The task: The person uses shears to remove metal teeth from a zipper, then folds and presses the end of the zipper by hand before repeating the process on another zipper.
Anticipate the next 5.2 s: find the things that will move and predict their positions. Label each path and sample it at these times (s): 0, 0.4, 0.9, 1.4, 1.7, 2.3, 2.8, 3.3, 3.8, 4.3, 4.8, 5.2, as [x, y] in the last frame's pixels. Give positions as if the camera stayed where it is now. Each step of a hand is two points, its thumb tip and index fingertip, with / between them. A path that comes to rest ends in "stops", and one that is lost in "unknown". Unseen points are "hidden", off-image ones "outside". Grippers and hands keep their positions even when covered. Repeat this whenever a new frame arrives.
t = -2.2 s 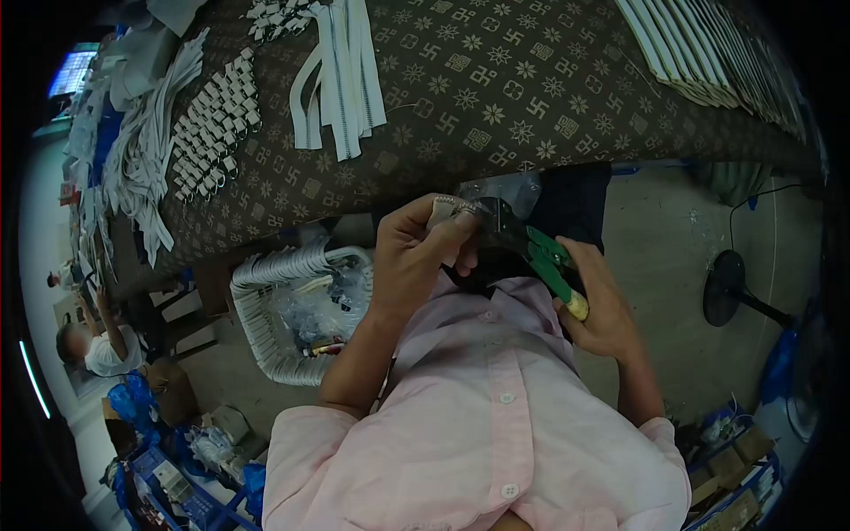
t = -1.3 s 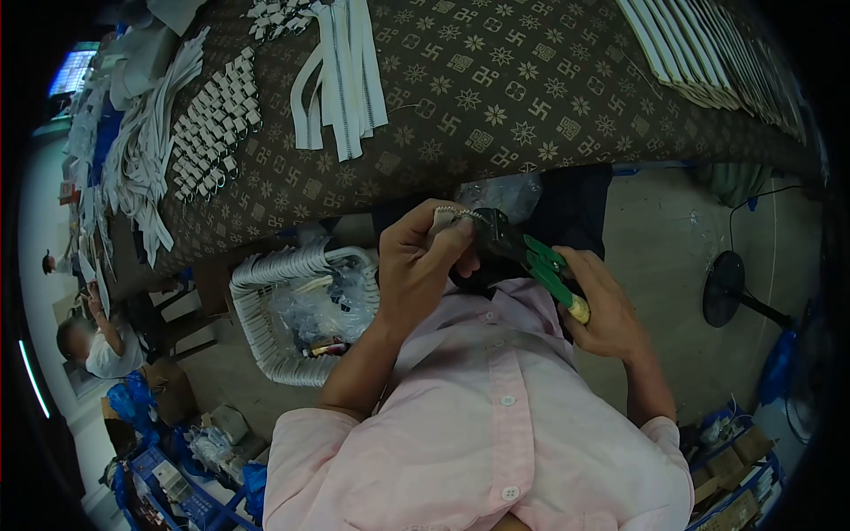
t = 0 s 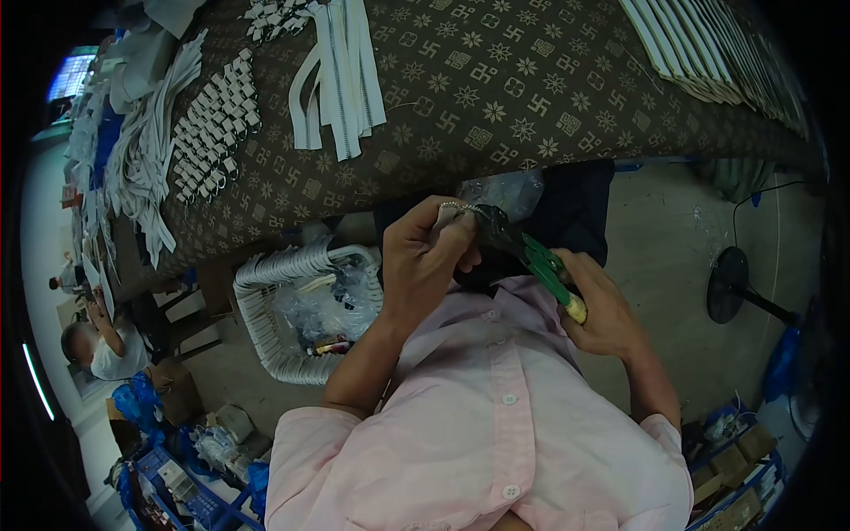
green-handled shears: [534, 254] [529, 260] [527, 268] [564, 260] [557, 216] [545, 179] [544, 181] [535, 241] [537, 253] [532, 259] stops
white metal-toothed zipper: hidden [460, 211] [461, 221] [456, 217] [470, 232] [463, 234] [475, 249] [435, 209] [434, 214] [441, 209] stops
right hand: [573, 309]/[555, 252] [555, 314]/[548, 268] [557, 323]/[550, 272] [579, 318]/[584, 256] [525, 284]/[535, 235] [499, 261]/[497, 220] [528, 274]/[502, 214] [563, 291]/[557, 229] [574, 304]/[564, 237] [567, 318]/[551, 256] [566, 310]/[551, 252] [558, 314]/[544, 263]

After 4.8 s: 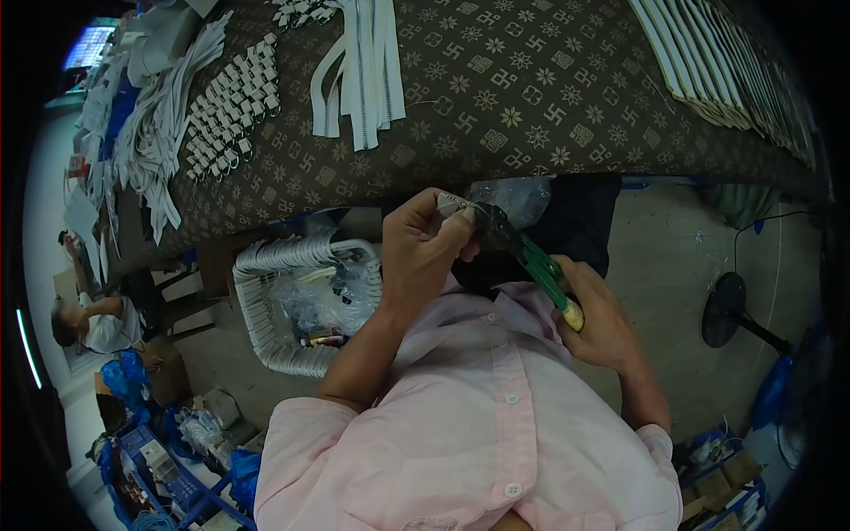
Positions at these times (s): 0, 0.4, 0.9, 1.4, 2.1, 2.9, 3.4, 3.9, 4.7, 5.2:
green-handled shears: [534, 259] [530, 262] [539, 267] [544, 267] [549, 270] [546, 273] [541, 273] [535, 270] [539, 271] [527, 280]
white metal-toothed zipper: [453, 204] [458, 203] [467, 201] [466, 212] [471, 215] [474, 216] [467, 212] [462, 209] [465, 214] [472, 218]
left hand: [467, 210]/[471, 222] [472, 208]/[476, 219] [481, 209]/[486, 221] [481, 219]/[482, 229] [483, 221]/[484, 234] [487, 221]/[485, 231] [481, 221]/[484, 230] [475, 217]/[480, 225] [480, 216]/[484, 224] [477, 216]/[473, 212]
right hand: [566, 315]/[556, 257] [558, 319]/[548, 268] [560, 327]/[557, 268] [572, 324]/[569, 264] [577, 322]/[572, 262] [574, 323]/[566, 272] [567, 331]/[561, 271] [562, 331]/[555, 271] [568, 319]/[559, 275] [532, 344]/[530, 300]

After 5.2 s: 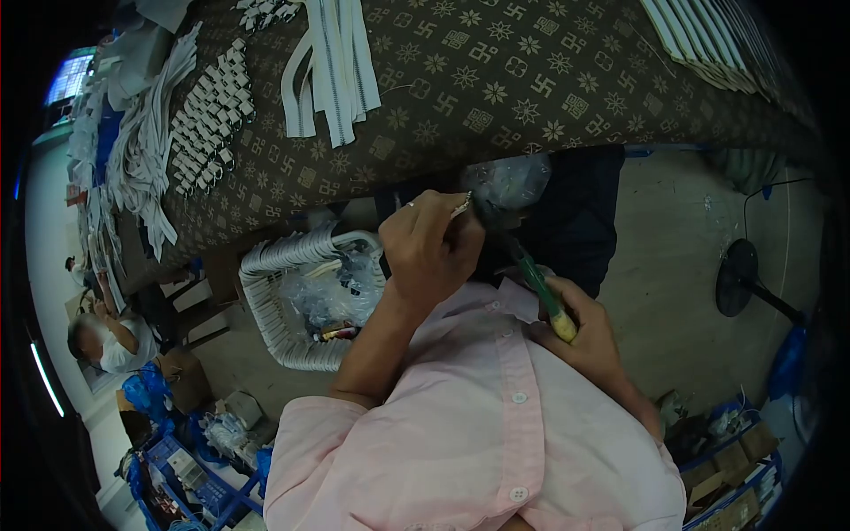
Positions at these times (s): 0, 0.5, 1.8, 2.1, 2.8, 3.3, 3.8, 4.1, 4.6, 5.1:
green-handled shears: [527, 268] [621, 242] [545, 273] [540, 268] [546, 265] [541, 264] [534, 260] [536, 255] stops
white metal-toothed zipper: [458, 208] [430, 217] [453, 215] [452, 218] [461, 213] [461, 208] [456, 206] [450, 205] [451, 204] [459, 210]
left hand: [464, 206]/[459, 203] [445, 223]/[442, 236] [468, 223]/[474, 220] [469, 224]/[473, 222] [475, 220]/[478, 225] [476, 211]/[479, 216] [468, 206]/[475, 210] [461, 208]/[465, 221] [465, 210]/[471, 218] [474, 211]/[483, 202]
right hand: [536, 336]/[531, 289] [590, 303]/[597, 257] [564, 324]/[560, 257] [567, 319]/[561, 258] [573, 309]/[566, 253] [563, 308]/[561, 252] [552, 302]/[555, 250] [561, 291]/[566, 236] [560, 295]/[557, 245] [562, 294]/[560, 245]

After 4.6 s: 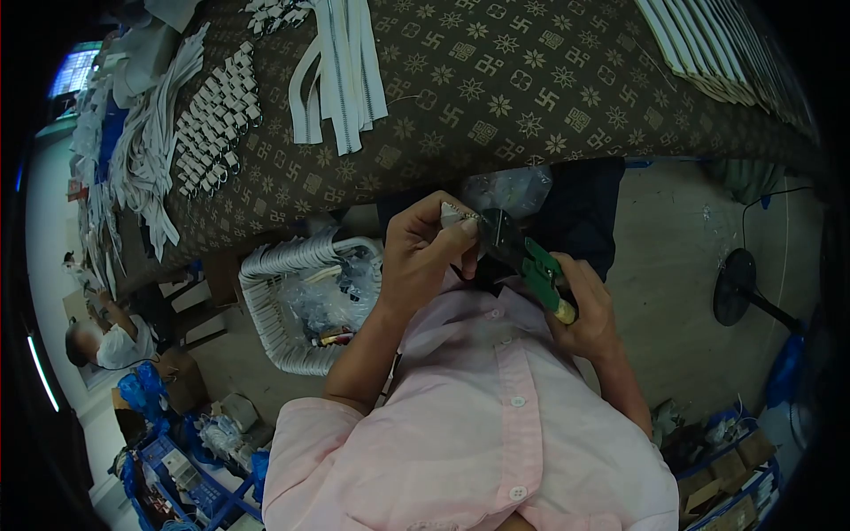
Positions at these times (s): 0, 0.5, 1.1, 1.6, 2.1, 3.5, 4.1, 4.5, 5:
green-handled shears: [535, 265] [538, 263] [538, 273] [535, 299] [657, 278] [553, 263] [540, 263] [544, 266] [548, 269]
white metal-toothed zipper: [456, 215] [463, 220] [469, 229] [461, 261] [371, 245] [418, 240] [422, 238] [427, 238] [430, 242]
left hand: [469, 220]/[475, 228] [478, 222]/[487, 213] [489, 239]/[486, 224] [476, 263]/[472, 266] [355, 239]/[394, 250] [433, 242]/[438, 233] [442, 240]/[447, 232] [448, 242]/[454, 236] [449, 246]/[456, 242]
right hand: [559, 304]/[557, 255] [561, 304]/[560, 256] [558, 312]/[557, 267] [535, 343]/[547, 292] [594, 322]/[623, 277] [568, 304]/[573, 237] [566, 307]/[563, 241] [572, 307]/[563, 245] [571, 307]/[561, 249]

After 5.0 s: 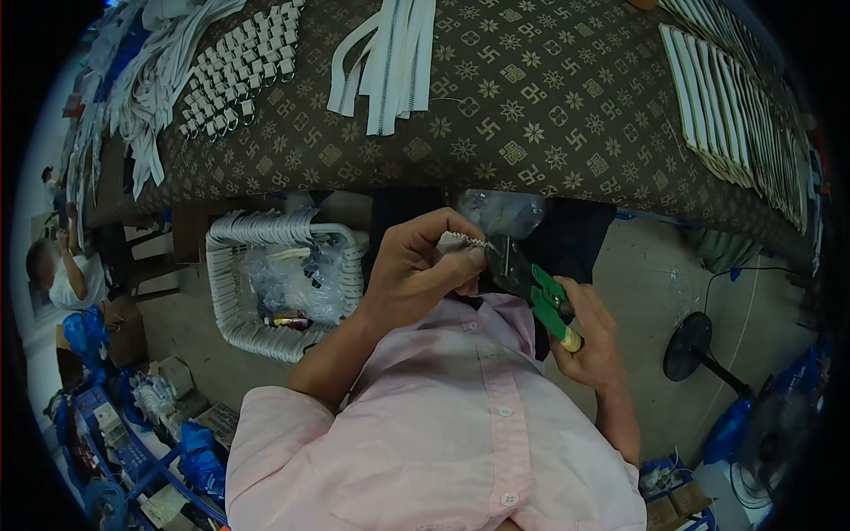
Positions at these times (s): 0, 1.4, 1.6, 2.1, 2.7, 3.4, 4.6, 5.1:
green-handled shears: [543, 292] [538, 302] [535, 307] [518, 301] [665, 314] [671, 137] [649, 142] [649, 142]
white metal-toothed zipper: [457, 242] [465, 243] [467, 243] [471, 247] [338, 262] [432, 219] [424, 32] [429, 45]
left hand: [477, 250]/[482, 248] [492, 254]/[492, 261] [492, 254]/[492, 259] [488, 243]/[485, 244] [347, 264]/[352, 268] [439, 227]/[448, 225] outside [198, 251]/[213, 244]
right hand: [556, 331]/[561, 276] [551, 338]/[555, 291] [547, 340]/[549, 298] [503, 355]/[525, 307] [602, 336]/[630, 308] [660, 190]/[700, 161] [429, 94]/[436, 79] [474, 245]/[472, 228]

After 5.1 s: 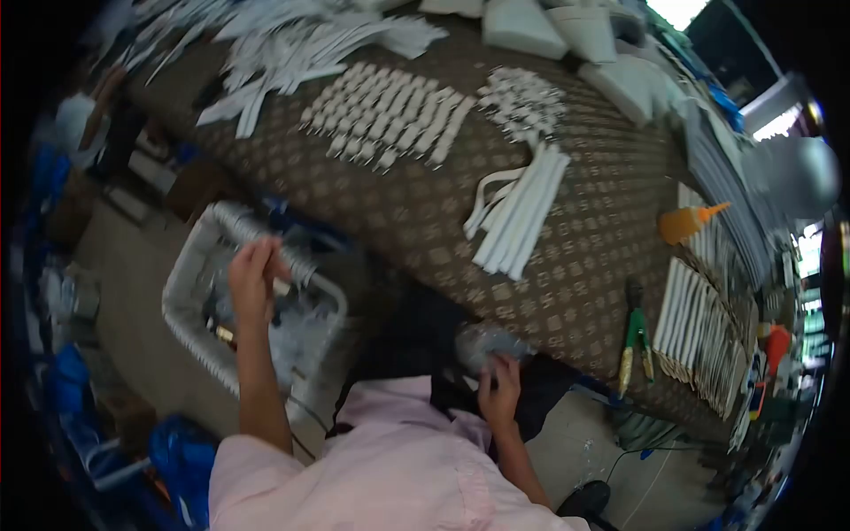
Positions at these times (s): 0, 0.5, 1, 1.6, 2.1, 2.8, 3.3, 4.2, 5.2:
bunch of white zippers: hidden [321, 340] [321, 340] [318, 326] [320, 369] [321, 338] [305, 388] [272, 380] [619, 299]
left hand: [263, 240]/[278, 244] [299, 321]/[304, 325] [338, 316]/[330, 303] [337, 336]/[337, 332] [362, 326]/[369, 317] [339, 356]/[344, 350] [319, 367]/[324, 364] [276, 325]/[272, 319] [630, 257]/[618, 231]
right hand: [487, 371]/[492, 358] [455, 379]/[457, 368] [456, 374]/[459, 365] [458, 375]/[459, 365] [460, 374]/[460, 361] [460, 372]/[459, 361] [458, 370]/[459, 359] [458, 369]/[460, 357] [537, 406]/[543, 394]

